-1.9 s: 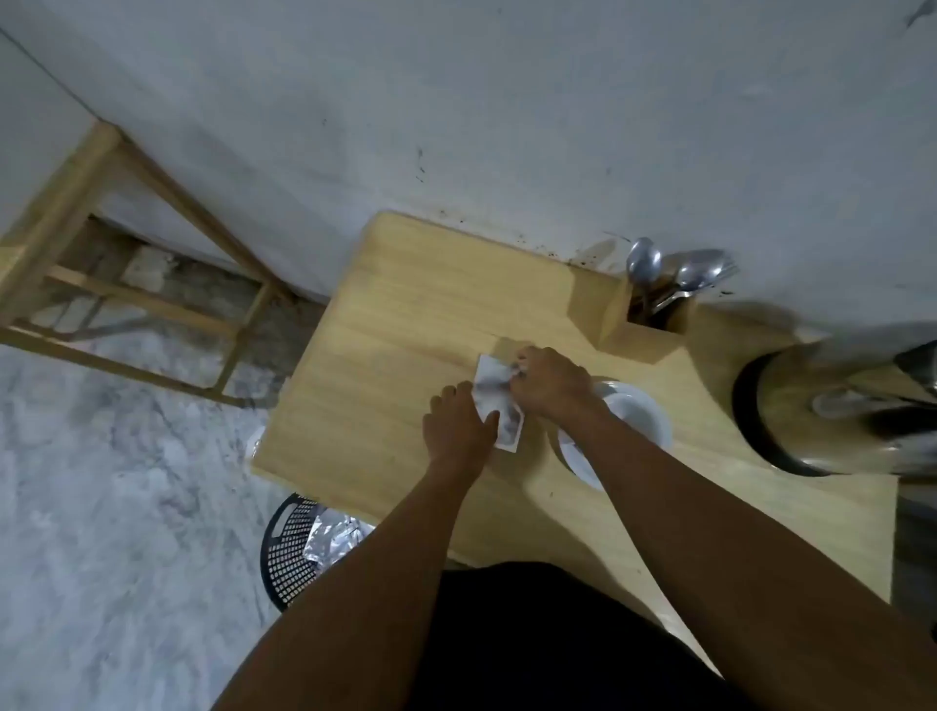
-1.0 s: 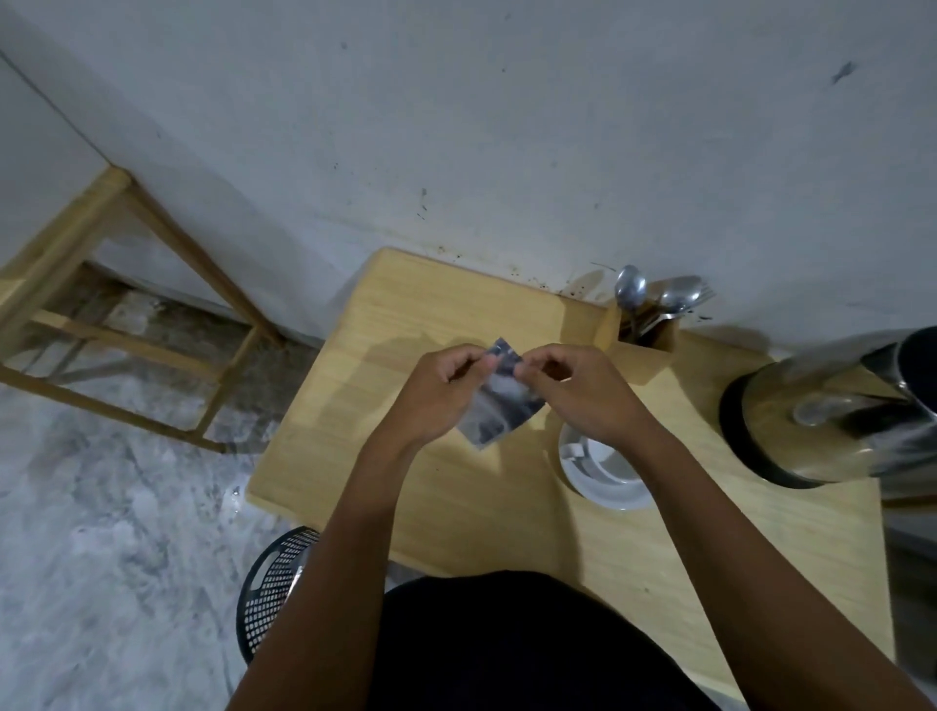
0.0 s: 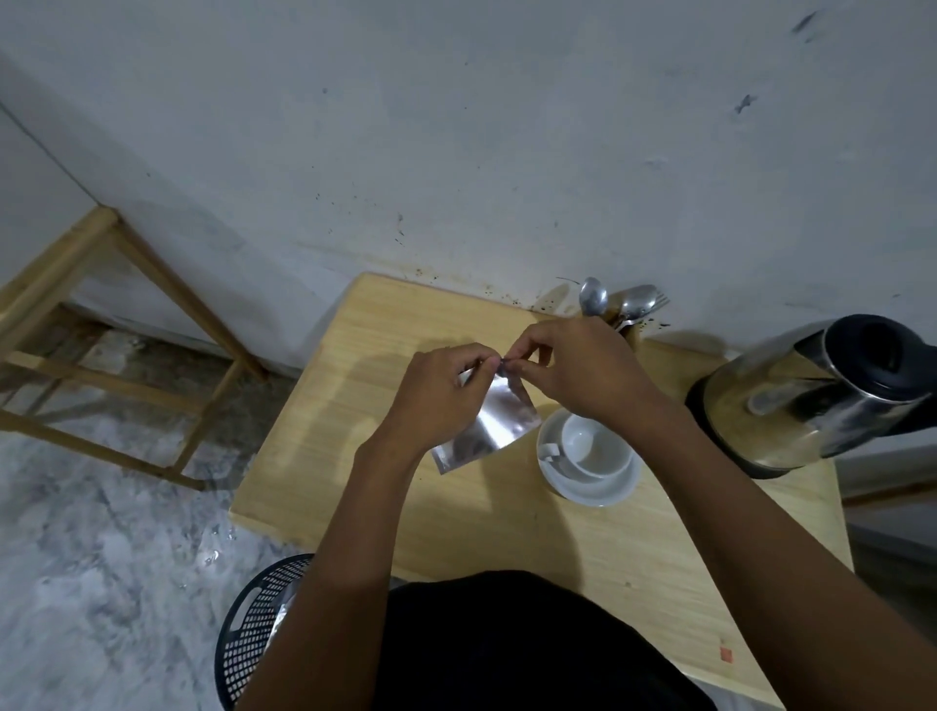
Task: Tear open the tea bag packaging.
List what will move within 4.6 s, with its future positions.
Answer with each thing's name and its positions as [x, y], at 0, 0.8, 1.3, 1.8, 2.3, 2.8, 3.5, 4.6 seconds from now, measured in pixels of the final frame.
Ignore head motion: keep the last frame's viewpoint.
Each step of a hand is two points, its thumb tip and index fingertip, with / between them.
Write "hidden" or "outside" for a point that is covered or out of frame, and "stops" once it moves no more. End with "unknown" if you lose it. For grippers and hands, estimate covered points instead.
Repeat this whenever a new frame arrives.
silver foil tea sachet: [489, 421] [503, 412] [502, 414] [498, 422] [511, 421] [513, 420] [531, 434] [520, 389]
left hand: [491, 359]/[507, 369] [501, 349]/[519, 361] [504, 345]/[520, 357] [508, 350]/[521, 370] [520, 347]/[537, 362] [517, 345]/[534, 353] [544, 358]/[553, 362] [497, 330]/[517, 337]
right hand: [501, 360]/[506, 362] [512, 366]/[513, 360] [516, 361]/[524, 367] [531, 365]/[536, 377] [535, 366]/[538, 364] [533, 349]/[528, 349] [559, 362]/[551, 361] [559, 353]/[551, 353]

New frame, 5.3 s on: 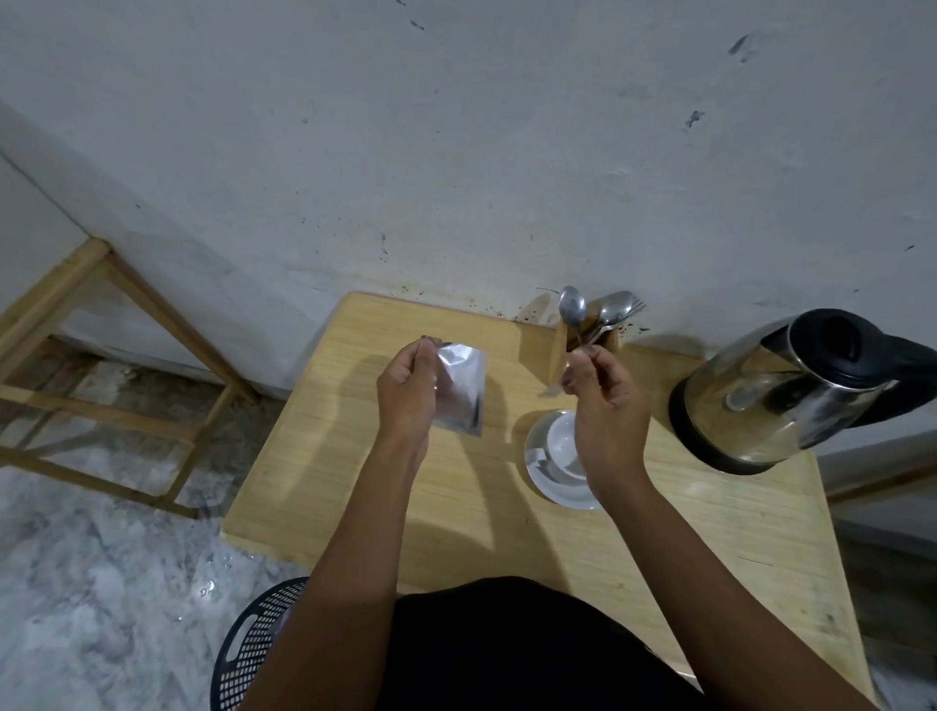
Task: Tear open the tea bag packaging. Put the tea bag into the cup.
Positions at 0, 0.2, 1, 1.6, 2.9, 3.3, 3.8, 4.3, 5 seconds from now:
silver foil tea sachet: [458, 387] [454, 395] [453, 412] [561, 431] [605, 424] [592, 427] [601, 417] [600, 422] [590, 417]
narrow foil strip: [558, 386] [558, 388] hidden hidden [467, 410] stops
left hand: [430, 350]/[452, 356] [432, 354]/[447, 368] [441, 370]/[439, 359] [555, 412]/[514, 434] [533, 450]/[549, 442] [564, 428]/[565, 411] [565, 415]/[568, 423] [572, 420]/[573, 422] [577, 416]/[577, 419]
right hand: [577, 355]/[566, 355] [571, 355]/[566, 357] [494, 386]/[477, 393] [580, 460]/[606, 423] [636, 439]/[634, 435] [622, 432]/[618, 428] [638, 425]/[634, 416] [643, 423]/[637, 417] [624, 428]/[619, 423]

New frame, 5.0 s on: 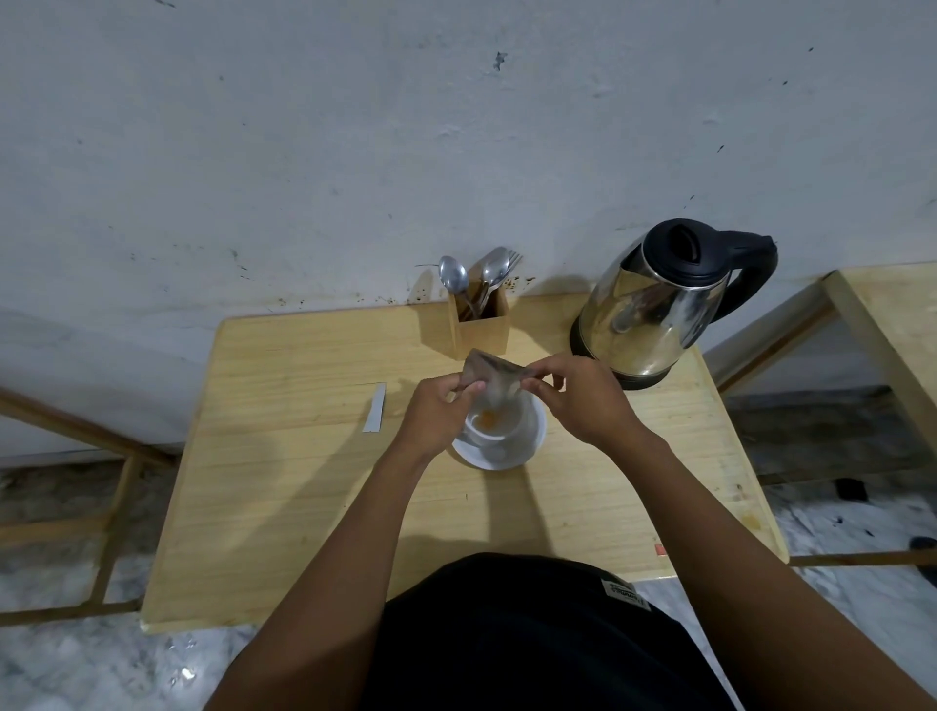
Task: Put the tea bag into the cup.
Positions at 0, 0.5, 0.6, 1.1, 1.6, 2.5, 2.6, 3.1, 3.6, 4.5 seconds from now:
silver foil tea sachet: [493, 380] [501, 377] [493, 378] [495, 376] [500, 378] [502, 376] [493, 379] [501, 372] [464, 385] [392, 420]
left hand: [481, 383]/[484, 384] [496, 387]/[490, 396] [495, 384]/[480, 404] [495, 379]/[482, 392] [496, 381]/[484, 393] [497, 380]/[489, 387] [493, 382]/[487, 386] [495, 377]/[487, 390] [455, 375]/[464, 397] [406, 443]/[397, 438]
right hand: [524, 381]/[520, 377] [523, 373]/[525, 369] [522, 373]/[524, 369] [522, 371]/[522, 368] [527, 370]/[526, 367] [530, 365]/[528, 365] [522, 370]/[519, 373] [535, 365]/[532, 365] [507, 401]/[499, 393] [473, 427]/[493, 379]

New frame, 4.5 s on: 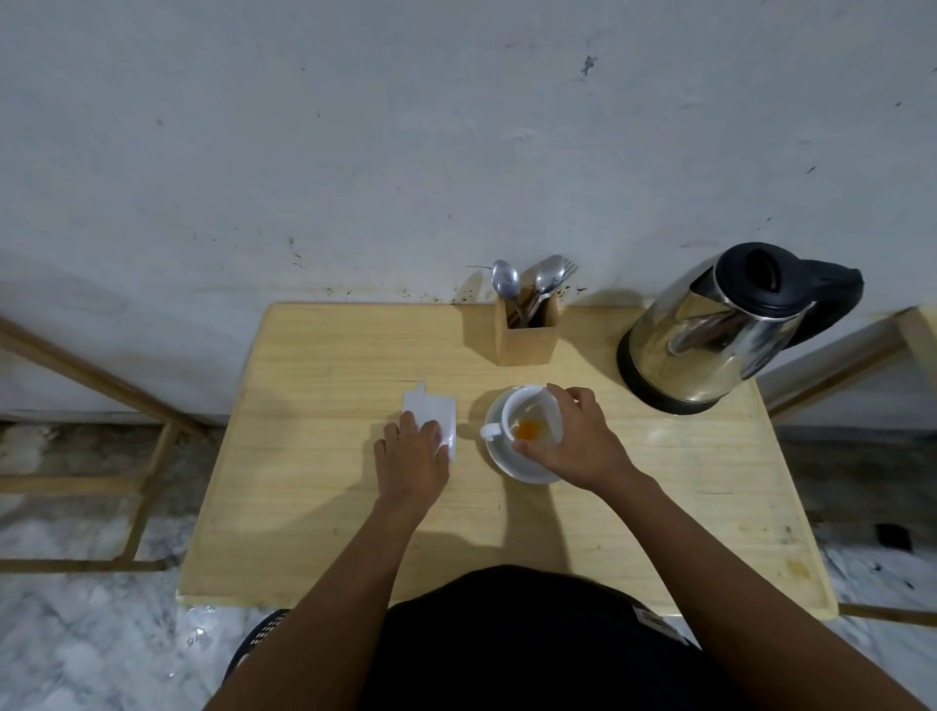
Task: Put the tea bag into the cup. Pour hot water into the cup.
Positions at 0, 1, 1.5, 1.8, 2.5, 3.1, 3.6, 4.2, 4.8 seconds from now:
steel electric kettle with black handle: [720, 330] [720, 330] [717, 330] [711, 329] [715, 329] [694, 359] [691, 379] [694, 381] [701, 389]
left hand: [443, 445]/[433, 439] [507, 415]/[513, 423] [510, 423]/[515, 429] [511, 419]/[509, 419] [516, 419]/[521, 419] [505, 422]/[512, 418] stops
right hand: [516, 439]/[539, 391] [802, 317]/[813, 295] [826, 258]/[811, 271] [811, 252]/[813, 308] [801, 255]/[854, 296] [723, 272]/[797, 293] [667, 306]/[756, 311] [657, 315]/[746, 313] [660, 321]/[754, 317]

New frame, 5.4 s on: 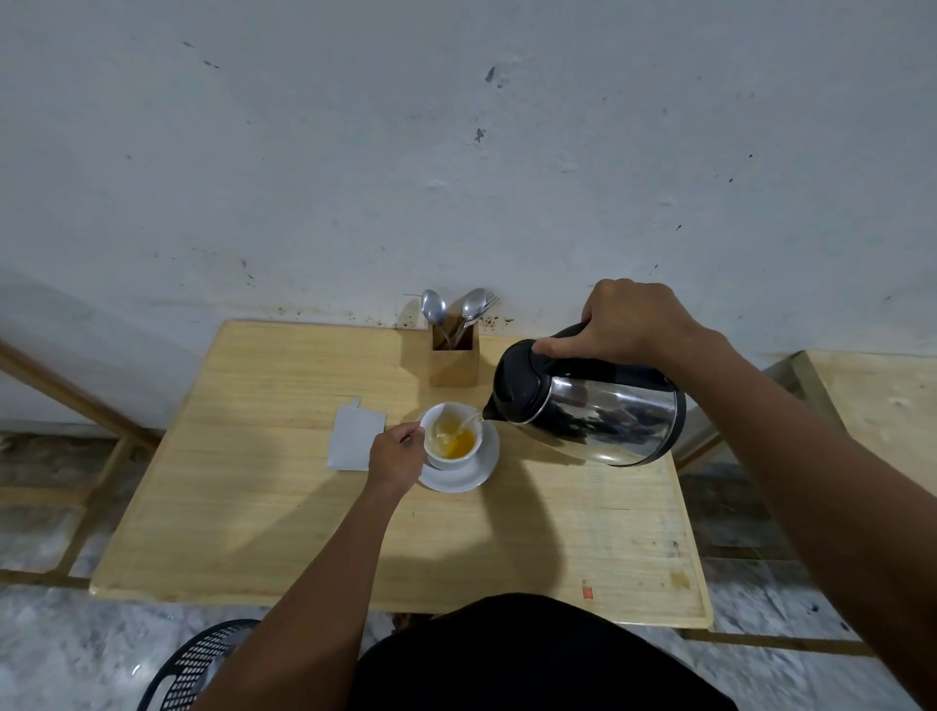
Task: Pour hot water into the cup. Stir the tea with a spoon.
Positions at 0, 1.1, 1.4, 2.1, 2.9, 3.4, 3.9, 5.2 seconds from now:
steel electric kettle with black handle: [586, 402] [585, 395] [586, 399] [581, 381] [606, 355] [610, 355] [611, 359] [619, 358]
right hand: [533, 346]/[611, 338] [535, 340]/[614, 334] [536, 343]/[617, 335] [602, 303]/[665, 338] [681, 295]/[701, 342] [695, 300]/[712, 339] [704, 287]/[708, 339] [449, 329]/[453, 333]

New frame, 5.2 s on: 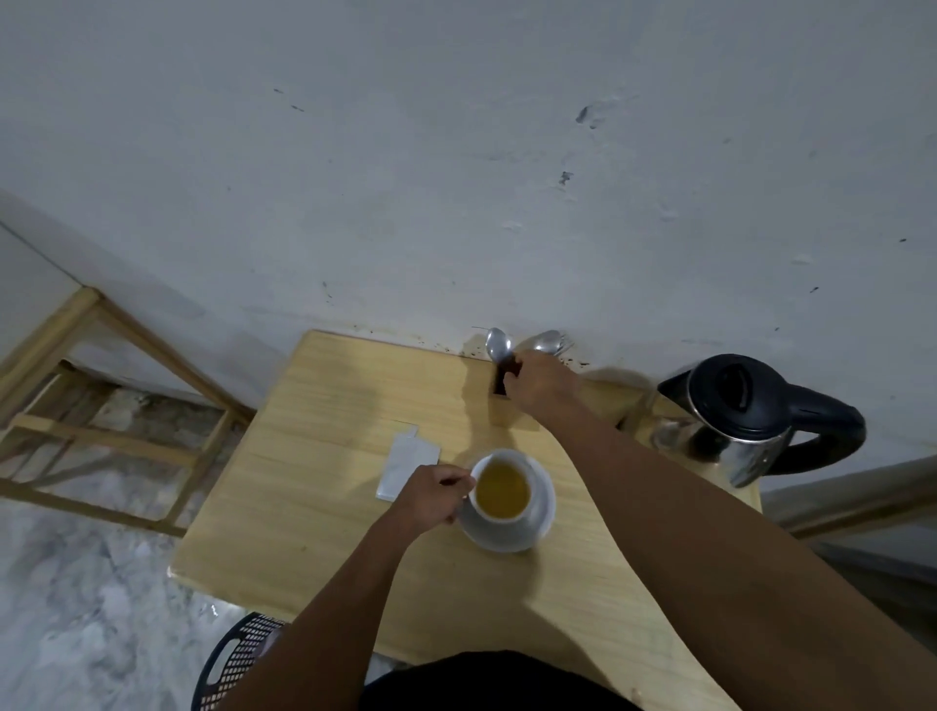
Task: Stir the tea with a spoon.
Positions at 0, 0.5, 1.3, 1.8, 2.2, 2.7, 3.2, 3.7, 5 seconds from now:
metal spoon: [499, 353] [512, 349] [574, 434] [570, 478] [538, 503] [512, 510] [507, 496] [508, 487] [507, 503]
right hand: [512, 372]/[516, 375] [516, 354]/[518, 366] [581, 447]/[555, 456] [570, 512]/[553, 499] [566, 529]/[565, 522] [534, 494]/[539, 495] [522, 478]/[532, 472] [522, 463]/[529, 460] [521, 484]/[534, 471]

